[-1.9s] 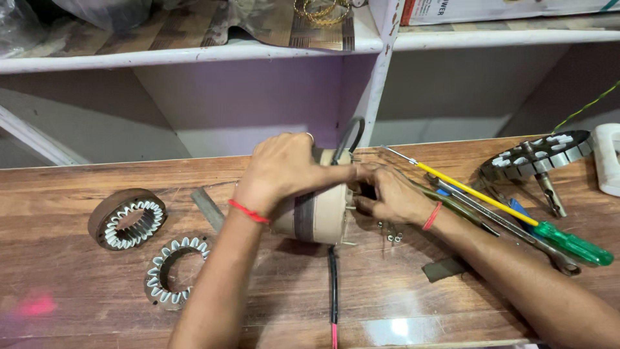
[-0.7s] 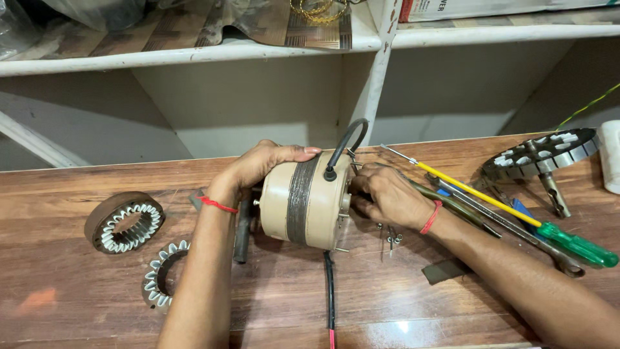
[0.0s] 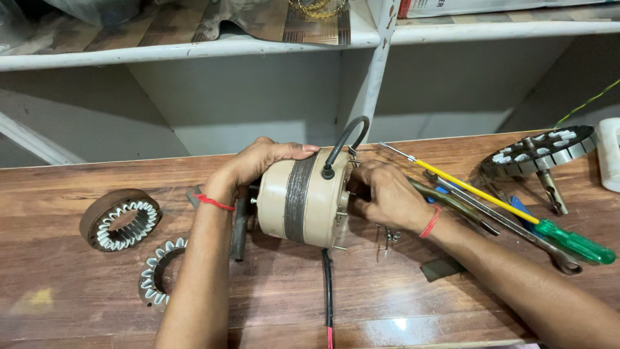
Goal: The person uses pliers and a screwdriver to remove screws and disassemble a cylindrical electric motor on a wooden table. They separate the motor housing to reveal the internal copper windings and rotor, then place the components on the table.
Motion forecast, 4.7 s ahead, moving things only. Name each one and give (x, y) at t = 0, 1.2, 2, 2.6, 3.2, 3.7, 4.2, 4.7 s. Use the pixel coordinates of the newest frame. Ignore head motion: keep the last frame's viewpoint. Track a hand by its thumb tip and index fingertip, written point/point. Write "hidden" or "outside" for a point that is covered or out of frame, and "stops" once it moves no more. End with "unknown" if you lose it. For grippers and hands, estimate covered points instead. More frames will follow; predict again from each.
right hand: (358, 201)/(362, 186) (378, 184)/(363, 182) (378, 185)/(367, 186) (379, 184)/(374, 188) (375, 185)/(360, 183) (380, 185)/(370, 184) (360, 197)/(365, 191) (357, 199)/(360, 185)

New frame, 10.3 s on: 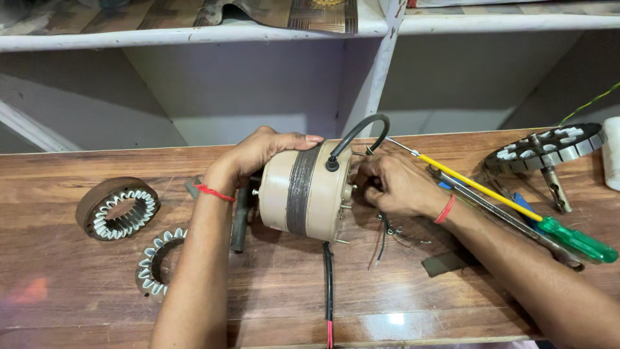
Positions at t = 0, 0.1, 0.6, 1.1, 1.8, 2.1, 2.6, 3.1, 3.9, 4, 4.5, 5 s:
right hand: (374, 190)/(366, 183) (371, 185)/(366, 181) (358, 191)/(363, 181) (359, 191)/(364, 182) (360, 193)/(360, 183) (365, 192)/(367, 183) (358, 189)/(366, 184) stops

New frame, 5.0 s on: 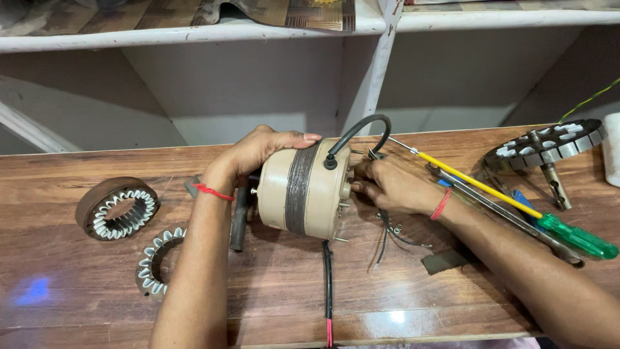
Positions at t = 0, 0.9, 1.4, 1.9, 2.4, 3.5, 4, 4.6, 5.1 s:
right hand: (359, 189)/(363, 183) (359, 194)/(367, 178) (360, 191)/(355, 168) (365, 191)/(369, 181) (414, 229)/(421, 210) (354, 187)/(356, 182) (356, 187)/(355, 186) (394, 196)/(387, 197) (411, 220)/(393, 205)

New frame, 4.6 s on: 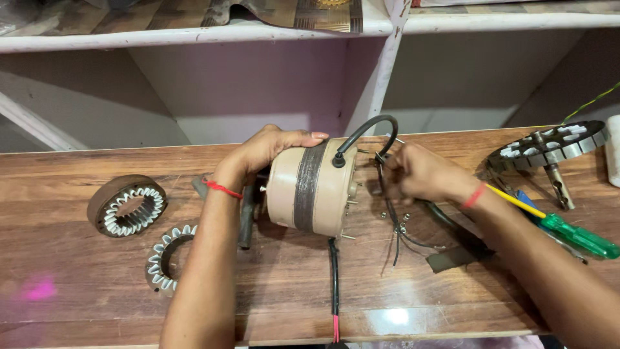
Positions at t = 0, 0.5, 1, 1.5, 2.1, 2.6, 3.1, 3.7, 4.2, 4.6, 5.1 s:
beige cylindrical electric motor: (310, 188) (311, 186) (313, 186) (312, 186) (317, 185) (315, 183) (317, 180) stops
black motor cable with wire leads: (390, 118) (390, 118) (390, 116) (371, 107) (340, 102) (357, 90) stops
left hand: (317, 141)/(322, 142) (317, 137)/(323, 137) (318, 137)/(325, 139) (318, 137)/(324, 138) (320, 135)/(327, 136) (318, 134)/(325, 134) (315, 128)/(325, 130) (277, 201)/(289, 137) (273, 184)/(271, 175) (275, 186)/(272, 169) (266, 181)/(267, 171)
right hand: (398, 194)/(391, 194) (416, 217)/(398, 202) (408, 256)/(400, 248) (464, 132)/(465, 134) (406, 134)/(394, 130) (407, 221)/(386, 200) (398, 207)/(392, 183) (364, 145)/(379, 151) (380, 142)/(381, 146) (379, 158)/(384, 149) (363, 186)/(366, 187)

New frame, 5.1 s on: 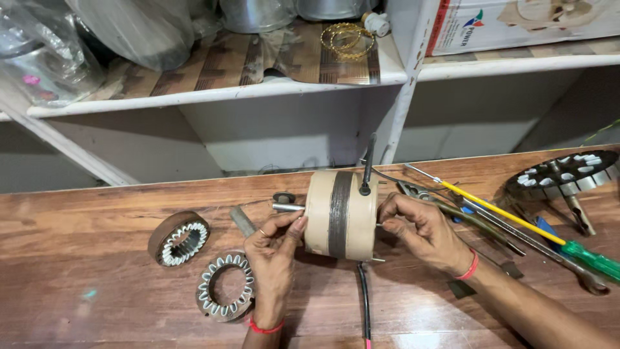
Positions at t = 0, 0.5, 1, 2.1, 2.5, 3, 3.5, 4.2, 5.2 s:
long thin metal bolt: (343, 224) (299, 218) (290, 219) (349, 245) (376, 261) (405, 208) (406, 215) stops
left hand: (300, 221)/(300, 211) (279, 216)/(287, 218) (257, 211)/(267, 214) (294, 232)/(303, 229) (337, 249)/(339, 242) (389, 250)/(300, 185) (353, 206)/(305, 171) (347, 185)/(324, 182) (337, 180)/(322, 178)
right hand: (385, 225)/(388, 225) (390, 214)/(392, 225) (382, 213)/(387, 211) (403, 253)/(393, 235) (410, 277)/(414, 269) (446, 230)/(442, 218) (393, 188)/(395, 184) (388, 189)/(395, 191) (444, 230)/(456, 206)

